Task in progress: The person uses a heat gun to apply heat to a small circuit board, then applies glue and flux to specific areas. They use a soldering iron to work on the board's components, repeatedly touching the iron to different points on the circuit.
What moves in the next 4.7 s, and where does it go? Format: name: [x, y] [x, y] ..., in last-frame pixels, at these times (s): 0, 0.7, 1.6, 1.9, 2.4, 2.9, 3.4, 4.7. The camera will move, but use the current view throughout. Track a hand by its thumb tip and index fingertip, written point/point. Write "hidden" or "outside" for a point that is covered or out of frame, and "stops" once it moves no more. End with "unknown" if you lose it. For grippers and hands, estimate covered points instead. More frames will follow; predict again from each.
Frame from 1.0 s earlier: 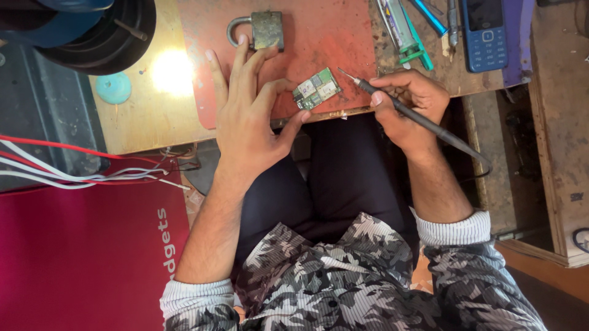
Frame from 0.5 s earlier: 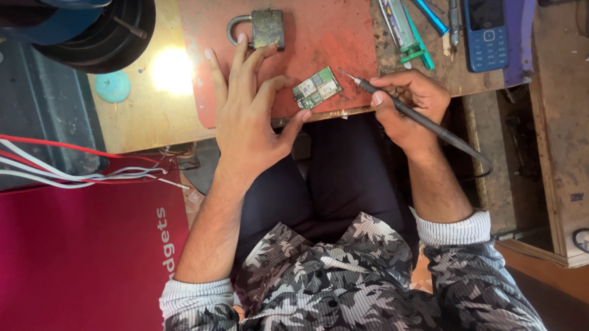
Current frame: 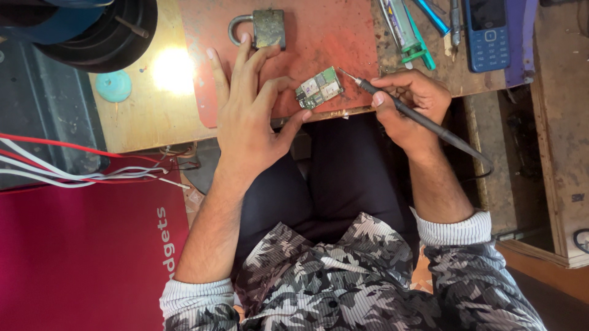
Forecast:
right hand: [376, 92]/[378, 81] [378, 90]/[381, 80] [375, 92]/[377, 82] [375, 93]/[376, 84] [371, 94]/[371, 85] [367, 94]/[367, 83] [365, 95]/[366, 84] [377, 97]/[377, 92]

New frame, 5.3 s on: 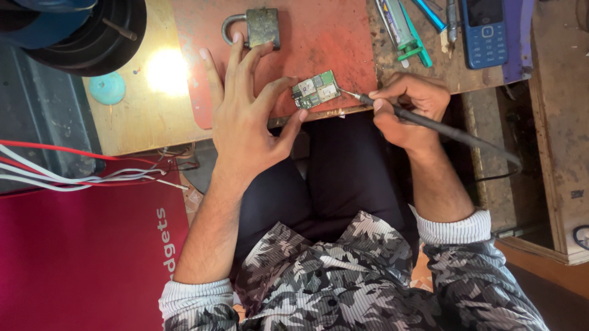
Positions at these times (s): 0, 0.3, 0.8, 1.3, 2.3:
left hand: [302, 112]/[294, 83] [301, 112]/[294, 83] [303, 113]/[294, 82] [305, 112]/[291, 77] [319, 123]/[284, 61]

